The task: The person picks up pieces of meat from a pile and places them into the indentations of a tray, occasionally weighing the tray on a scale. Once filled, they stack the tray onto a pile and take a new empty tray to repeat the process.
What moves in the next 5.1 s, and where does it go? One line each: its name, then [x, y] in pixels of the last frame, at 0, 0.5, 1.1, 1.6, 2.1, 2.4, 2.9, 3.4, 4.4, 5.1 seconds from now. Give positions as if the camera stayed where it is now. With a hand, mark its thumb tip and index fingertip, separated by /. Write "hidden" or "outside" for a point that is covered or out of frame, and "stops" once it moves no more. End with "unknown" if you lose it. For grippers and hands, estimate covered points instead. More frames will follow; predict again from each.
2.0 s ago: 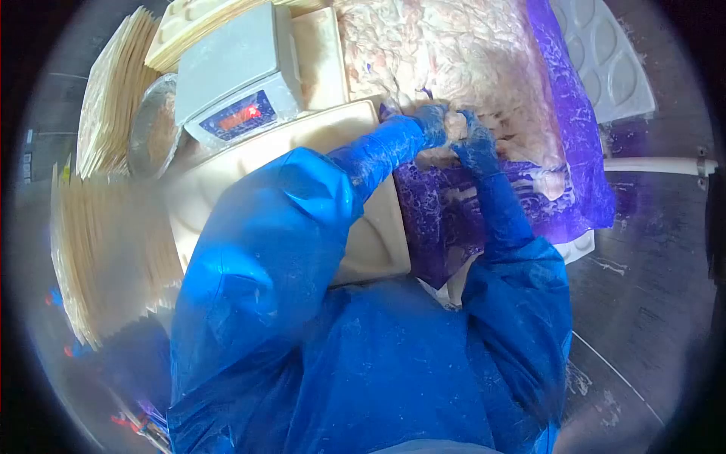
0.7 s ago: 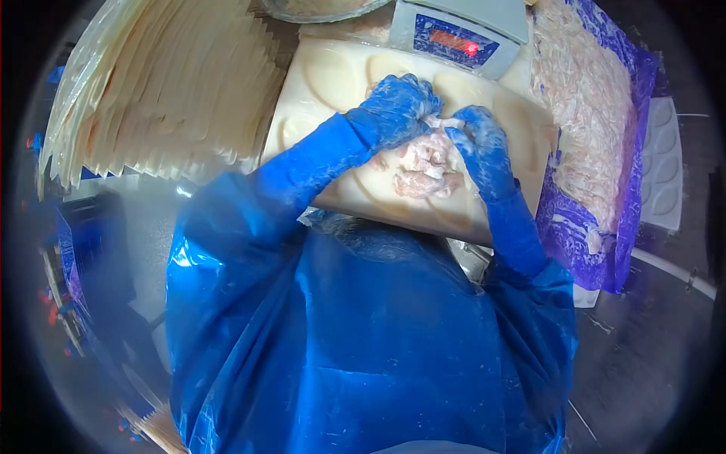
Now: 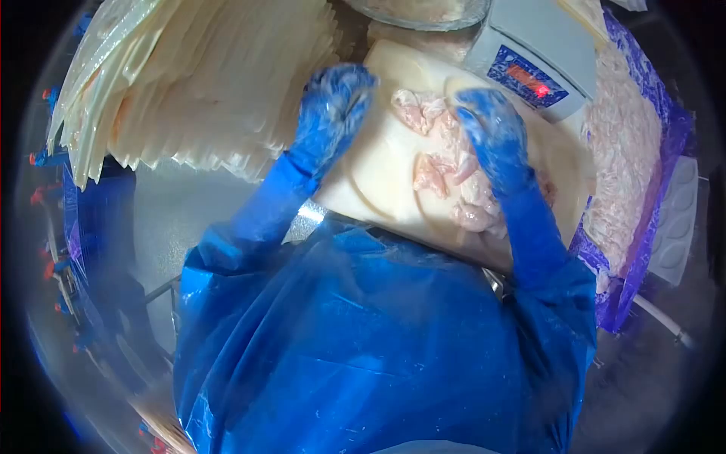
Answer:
pink raw meat piece: [451, 118] [405, 97] [403, 80] stops
pink raw meat piece: hidden hidden hidden hidden [465, 158] [492, 172] [422, 163] [384, 188] stops
orange-pink raw meat piece: hidden hidden hidden hidden hidden hidden hidden hidden [497, 132] [478, 109]
left hand: [376, 105]/[383, 83] [406, 90]/[400, 87] [373, 53]/[380, 39] [443, 99]/[436, 55] [467, 134]/[472, 115] [484, 172]/[488, 151] [403, 172]/[409, 159] [366, 125]/[358, 115] [475, 129]/[490, 116] [439, 111]/[460, 100]
right hand: [460, 115]/[461, 96] [410, 97]/[416, 89] [448, 82]/[444, 76] [498, 135]/[489, 120] [489, 148]/[497, 137] [502, 167]/[506, 141] [453, 181]/[452, 160] [408, 144]/[412, 137] [517, 115]/[518, 101] [485, 145]/[487, 136]

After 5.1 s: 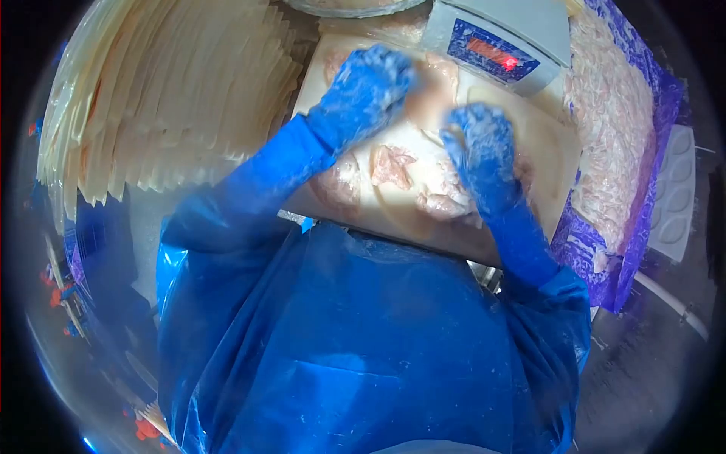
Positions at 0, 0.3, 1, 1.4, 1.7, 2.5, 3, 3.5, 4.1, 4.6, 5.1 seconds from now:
pink raw meat piece: hidden hidden hidden hidden [513, 173] [551, 154] [539, 153] [542, 162] [542, 143] [541, 156] [547, 156]
left hand: [391, 98]/[412, 83] [384, 94]/[402, 77] [407, 107]/[416, 89] [447, 122]/[464, 90] [477, 143]/[495, 107] [530, 132]/[524, 110] [537, 147]/[542, 129] [531, 144]/[542, 138] [545, 201]/[554, 175] [534, 152]/[549, 122] [546, 156]/[550, 122]
right hand: [447, 128]/[448, 118] [439, 145]/[440, 131] [428, 120]/[429, 106] [447, 184]/[442, 154] [518, 191]/[532, 176] [584, 187]/[587, 174] [539, 167]/[549, 159] [547, 206]/[547, 185] [547, 181]/[564, 149] [553, 187]/[551, 168] [538, 197]/[555, 165]

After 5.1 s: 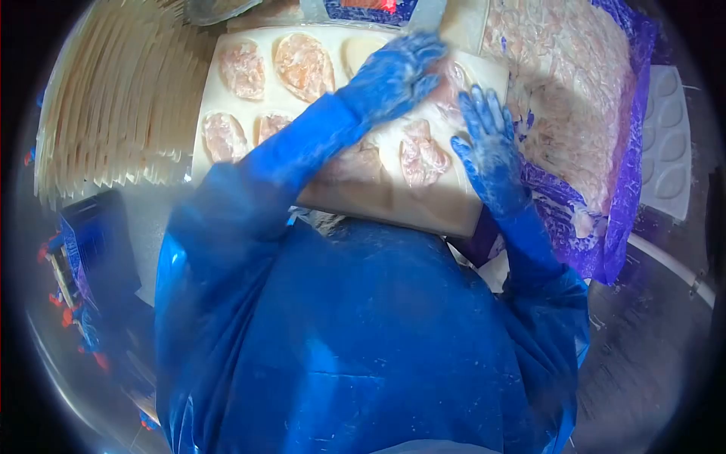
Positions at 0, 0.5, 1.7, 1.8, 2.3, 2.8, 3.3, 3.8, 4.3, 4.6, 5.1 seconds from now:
pink raw meat piece: [422, 155] [401, 106] [372, 59] [373, 62] [375, 72] stops
pink raw meat piece: [346, 137] [346, 137] [346, 137] [346, 137] [342, 129] [409, 165] [428, 178] stops
pink raw meat piece: [354, 167] [354, 167] [354, 167] [354, 167] [354, 167] [354, 167] [354, 167] [353, 166] [353, 166] [347, 148] [358, 152]
left hand: [442, 85]/[444, 48] [389, 111]/[395, 97] [361, 79]/[371, 50] [359, 74]/[364, 34] [267, 103]/[264, 63] [333, 152]/[343, 127] [380, 115]/[395, 101] [415, 182]/[445, 149] [326, 175]/[329, 152] [314, 157]/[325, 137] [345, 153]/[352, 140]
right hand: [454, 139]/[464, 96] [418, 111]/[420, 89] [367, 117]/[366, 64] [362, 104]/[363, 55] [351, 130]/[355, 110] [434, 160]/[438, 132] [455, 175]/[441, 157] [450, 235]/[469, 199] [421, 210]/[431, 170] [352, 169]/[353, 150] [354, 159]/[366, 147]

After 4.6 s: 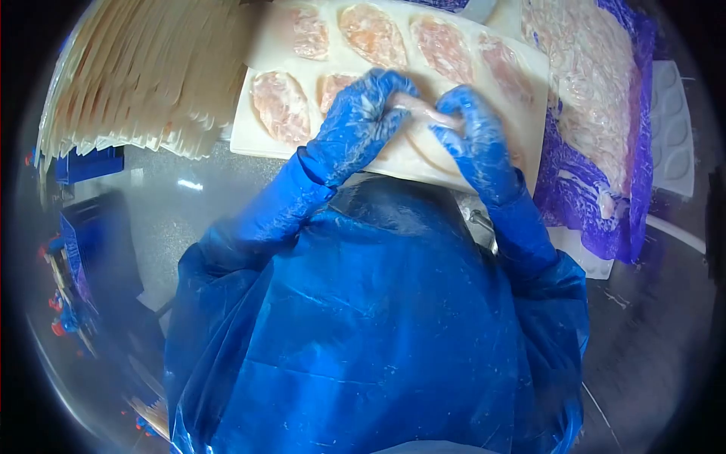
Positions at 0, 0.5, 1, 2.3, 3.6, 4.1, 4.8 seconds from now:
pink raw meat piece: [422, 110] [425, 119] [427, 126] hidden [428, 124] stops
small raw meat piece: [335, 92] [335, 92] [335, 92] [335, 92] [335, 92] [348, 96] [358, 111]
left hand: [397, 112]/[413, 91] [417, 117]/[426, 104] [403, 125]/[419, 104] [283, 38]/[288, 27] [365, 41]/[367, 4] [332, 104]/[338, 83] [307, 103]/[323, 84]
right hand: [432, 128]/[434, 109] [429, 121]/[439, 111] [436, 168]/[429, 146] [339, 43]/[321, 35] [447, 79]/[444, 66] [374, 89]/[373, 77] [390, 79]/[387, 59]

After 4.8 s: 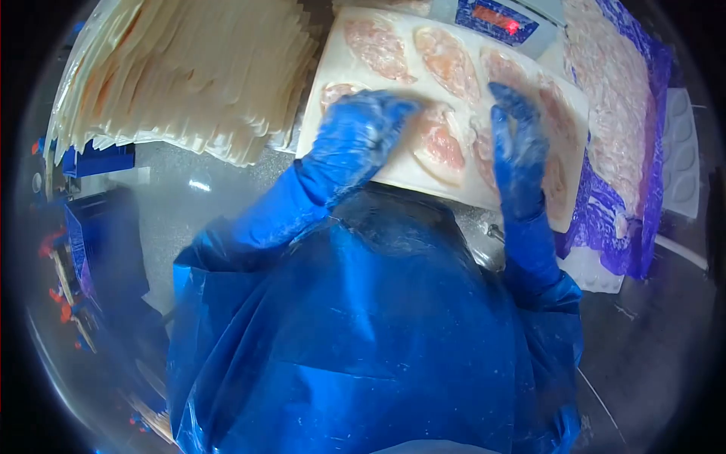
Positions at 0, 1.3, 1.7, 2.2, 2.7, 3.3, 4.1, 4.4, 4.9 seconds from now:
left hand: [396, 126]/[412, 109] outside outside outside outside outside outside outside outside
right hand: [482, 117]/[480, 97] [479, 190]/[504, 149] [501, 175]/[509, 145] [537, 156]/[531, 135] [553, 162]/[542, 148] [547, 128]/[531, 119] [536, 142]/[522, 131] [532, 137]/[516, 128] [521, 140]/[509, 124]

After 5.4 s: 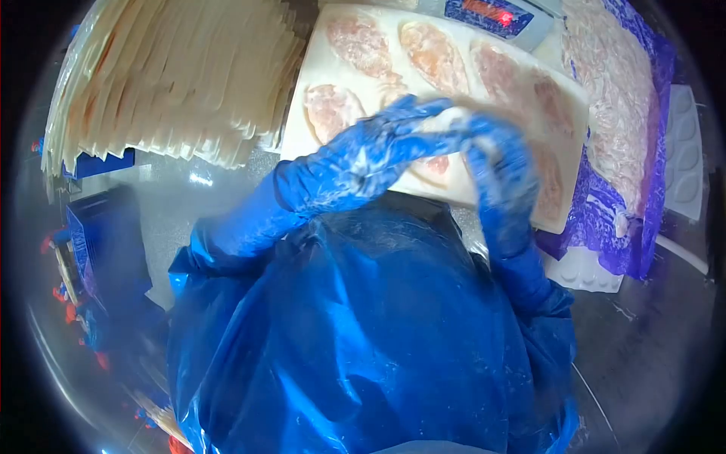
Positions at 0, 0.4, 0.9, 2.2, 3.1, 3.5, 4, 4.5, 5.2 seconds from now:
clump of pale meat scraps: [448, 119] [404, 176] hidden hidden hidden hidden hidden hidden hidden
left hand: [416, 157]/[457, 134] [396, 199]/[413, 145] [401, 170]/[402, 114] [454, 153]/[466, 102] [344, 142]/[308, 101] [411, 205]/[411, 159] [443, 184]/[443, 135] [494, 181]/[499, 130] [514, 120]/[490, 62]
right hand: [467, 153]/[466, 129] [408, 186]/[413, 133] [397, 188]/[399, 138] [593, 172]/[597, 156] [477, 171]/[470, 139] [438, 224]/[430, 174] [469, 181]/[473, 134] [560, 214]/[572, 179] [522, 216]/[530, 162]

